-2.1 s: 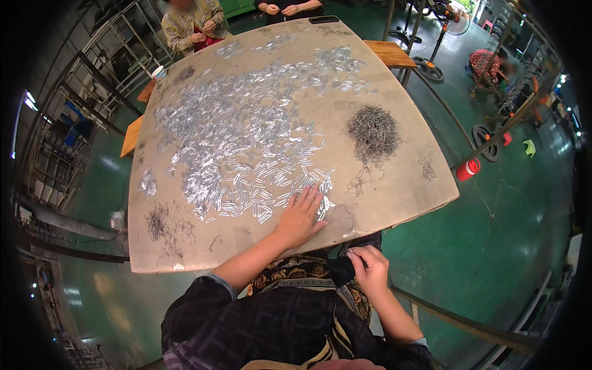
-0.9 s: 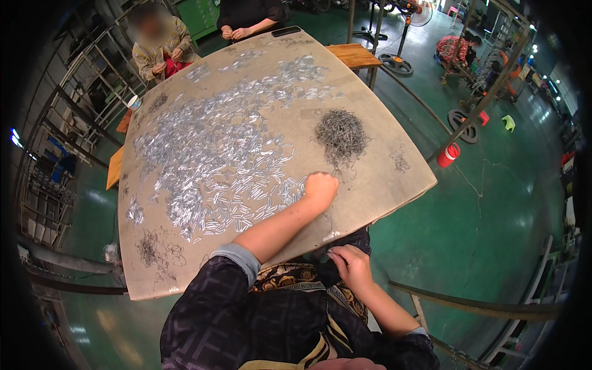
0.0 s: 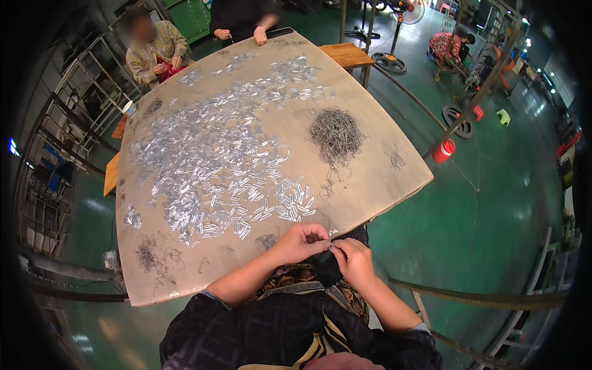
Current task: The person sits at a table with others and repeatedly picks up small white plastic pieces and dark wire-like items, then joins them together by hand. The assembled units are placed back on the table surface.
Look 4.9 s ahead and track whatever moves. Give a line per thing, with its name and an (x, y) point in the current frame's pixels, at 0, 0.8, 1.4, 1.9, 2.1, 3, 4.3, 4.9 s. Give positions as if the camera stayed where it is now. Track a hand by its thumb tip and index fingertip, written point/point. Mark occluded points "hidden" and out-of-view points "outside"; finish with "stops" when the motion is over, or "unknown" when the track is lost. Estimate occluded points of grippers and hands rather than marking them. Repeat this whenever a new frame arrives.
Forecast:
small white plastic piece: hidden hidden hidden (313, 203) (316, 208) (332, 247) (338, 245) (333, 248)
thin dark wire: hidden hidden hidden hidden hidden hidden (331, 203) (329, 239)
left hand: (326, 245)/(326, 244) (331, 256)/(331, 251) (328, 265)/(329, 261) (325, 263)/(325, 260) (325, 261)/(325, 257) (328, 257)/(326, 253) (323, 207)/(322, 203) (326, 249)/(326, 246)
right hand: (333, 249)/(335, 245) (335, 255)/(337, 251) (342, 232)/(343, 226) (317, 214)/(317, 212) (320, 214)/(320, 211) (336, 249)/(335, 244) (342, 248)/(342, 244) (337, 250)/(337, 247)

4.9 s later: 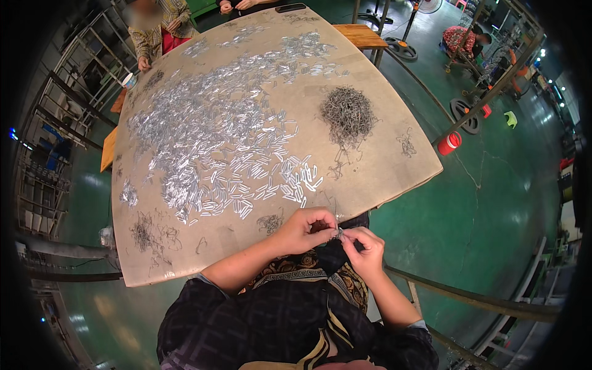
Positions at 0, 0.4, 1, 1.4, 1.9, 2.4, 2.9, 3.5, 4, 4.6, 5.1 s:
tangled bundle of dark wires: (348, 114) (348, 114) (348, 114) (348, 114) (348, 114) (348, 114) (348, 114) (352, 114) (335, 98) (338, 84) (324, 100)
small white plastic piece: hidden hidden (314, 181) (317, 180) (348, 235) (346, 238) (333, 244) (331, 240) hidden hidden hidden
left hand: (333, 234)/(333, 231) (332, 238)/(332, 234) (330, 246)/(329, 242) (333, 247)/(333, 243) (339, 245)/(338, 240) (336, 247)/(335, 241) (322, 245)/(325, 237) (353, 116)/(344, 89) (329, 91)/(316, 73) (321, 76)/(309, 62) (314, 87)/(305, 71)
right hand: (343, 237)/(343, 233) (347, 231)/(347, 228) (315, 190)/(318, 188) (320, 187)/(322, 185) (349, 236)/(351, 232) (347, 239)/(349, 236) (337, 248)/(338, 243) (332, 247)/(332, 241) (326, 248)/(326, 241) (328, 247)/(329, 239) (323, 250)/(325, 243)

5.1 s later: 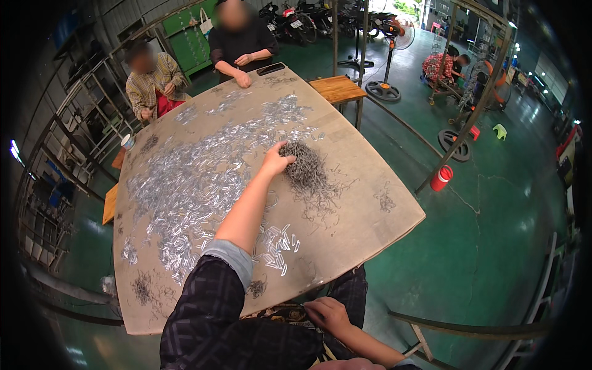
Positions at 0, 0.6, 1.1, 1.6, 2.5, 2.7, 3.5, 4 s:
small white plastic piece: hidden hidden hidden hidden hidden hidden (314, 276) (316, 290)
left hand: (293, 155)/(284, 139) (347, 211)/(348, 196) (314, 233)/(314, 231) (316, 248)/(315, 245) (304, 302)/(304, 299) (303, 305)/(303, 303) (305, 303)/(307, 299) (313, 301)/(312, 296)
right hand: (307, 310)/(307, 304) (308, 311)/(308, 305) (306, 313)/(306, 306) (314, 307)/(313, 303) (314, 304)/(314, 302) (318, 290)/(319, 286) (312, 277)/(314, 272) (319, 294)/(320, 289)

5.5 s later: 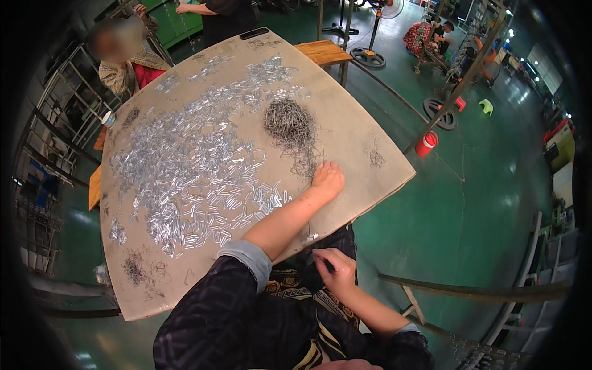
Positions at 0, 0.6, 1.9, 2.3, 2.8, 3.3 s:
small white plastic piece: (314, 253) (314, 255) (304, 255) (303, 256) hidden hidden
thin dark wire: (324, 157) (335, 181) (301, 249) (300, 251) (304, 261) hidden
left hand: (337, 175)/(336, 173) (331, 186)/(330, 187) (299, 255)/(298, 252) (297, 255)/(295, 252) (301, 263)/(300, 260) (305, 263)/(304, 262)
right hand: (316, 258)/(316, 252) (315, 260)/(315, 253) (307, 261)/(310, 246) (307, 261)/(309, 246) (310, 232)/(313, 222) (291, 207)/(293, 199)

